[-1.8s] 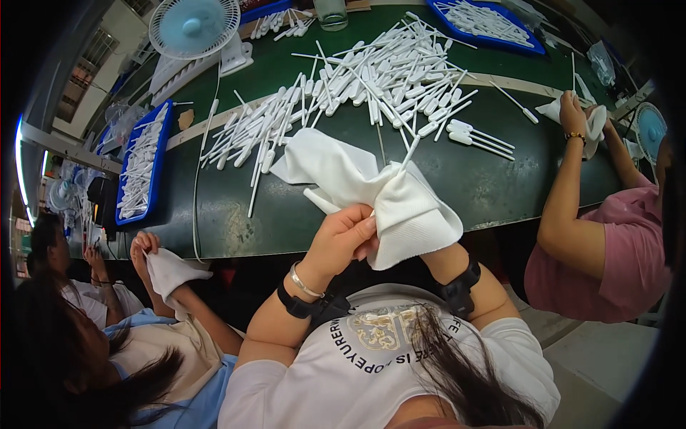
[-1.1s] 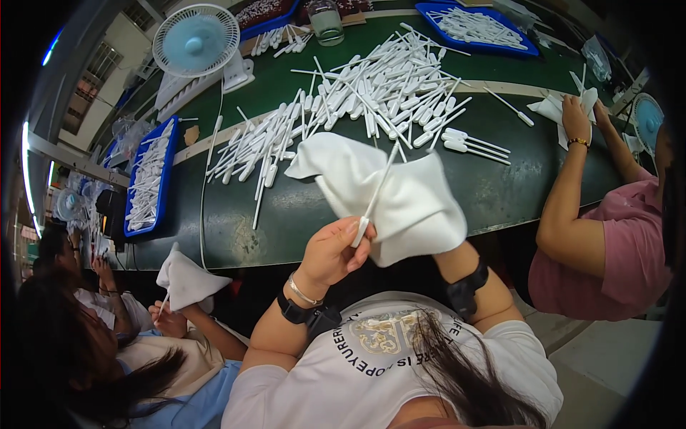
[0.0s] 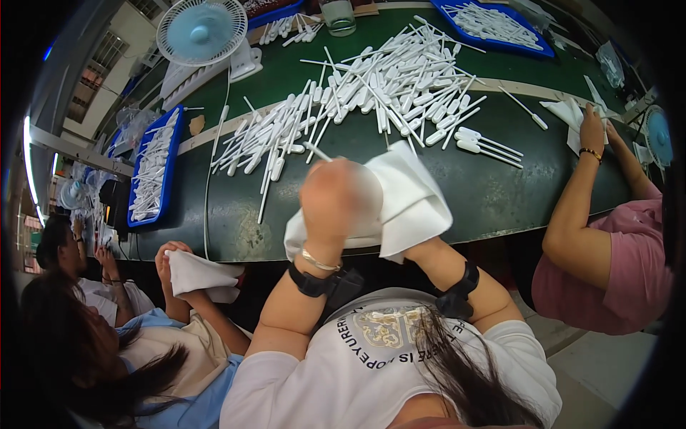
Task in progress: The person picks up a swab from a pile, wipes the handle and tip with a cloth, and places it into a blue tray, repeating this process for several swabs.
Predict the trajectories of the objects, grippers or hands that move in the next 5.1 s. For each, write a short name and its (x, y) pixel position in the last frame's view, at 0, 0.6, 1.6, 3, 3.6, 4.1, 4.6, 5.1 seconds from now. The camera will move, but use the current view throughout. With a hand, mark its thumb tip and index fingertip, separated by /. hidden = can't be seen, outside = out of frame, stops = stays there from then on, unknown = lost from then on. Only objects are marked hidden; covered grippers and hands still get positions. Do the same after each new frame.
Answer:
white cloth: (394, 204) (395, 208) (391, 217) (390, 209) (392, 213) (394, 212) (411, 200) (401, 199)
white plastic swab: (327, 159) (348, 178) (186, 113) hidden hidden hidden hidden hidden
white plastic swab: hidden hidden hidden (380, 106) (368, 157) (369, 164) (392, 181) (374, 173)
left hand: (339, 164)/(347, 173) (357, 177)/(359, 181) (197, 118)/(193, 121) (377, 120)/(381, 114) (376, 146)/(373, 134) (347, 175)/(341, 169) (380, 207)/(398, 215) (368, 201)/(379, 207)
right hand: (379, 206)/(373, 181) (384, 204)/(387, 177) (418, 207)/(418, 179) (391, 220)/(392, 186) (399, 216)/(399, 182) (398, 215)/(400, 180) (423, 200)/(416, 170) (431, 188)/(399, 167)

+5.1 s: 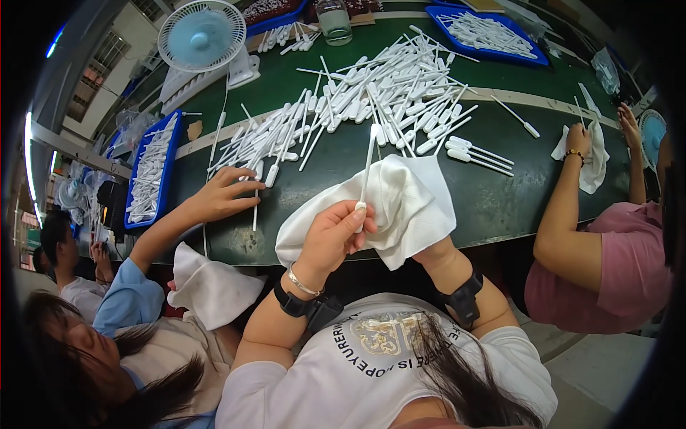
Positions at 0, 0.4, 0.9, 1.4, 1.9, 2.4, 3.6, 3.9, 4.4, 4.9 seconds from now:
white cloth: (391, 206) (397, 212) (382, 221) (377, 220) (397, 197) (397, 204) (393, 204) (397, 216) (378, 223) (386, 227)
white plastic swab: (366, 180) (381, 186) (411, 192) (400, 199) (384, 225) (384, 206) (390, 208) (382, 200) (399, 206) (405, 205)
left hand: (360, 208)/(370, 213) (367, 219)/(379, 223) (386, 236)/(387, 225) (381, 239)/(383, 224) (363, 236)/(371, 243) (354, 229)/(366, 240) (368, 243)/(372, 239) (359, 235)/(368, 237) (378, 252)/(380, 230) (365, 247)/(370, 230)
right hand: (421, 195)/(390, 175) (419, 210)/(401, 182) (402, 223)/(401, 193) (382, 227)/(385, 198) (442, 193)/(437, 167) (449, 195)/(437, 177) (415, 213)/(418, 182) (436, 208)/(421, 195) (379, 240)/(381, 211) (392, 223)/(387, 202)

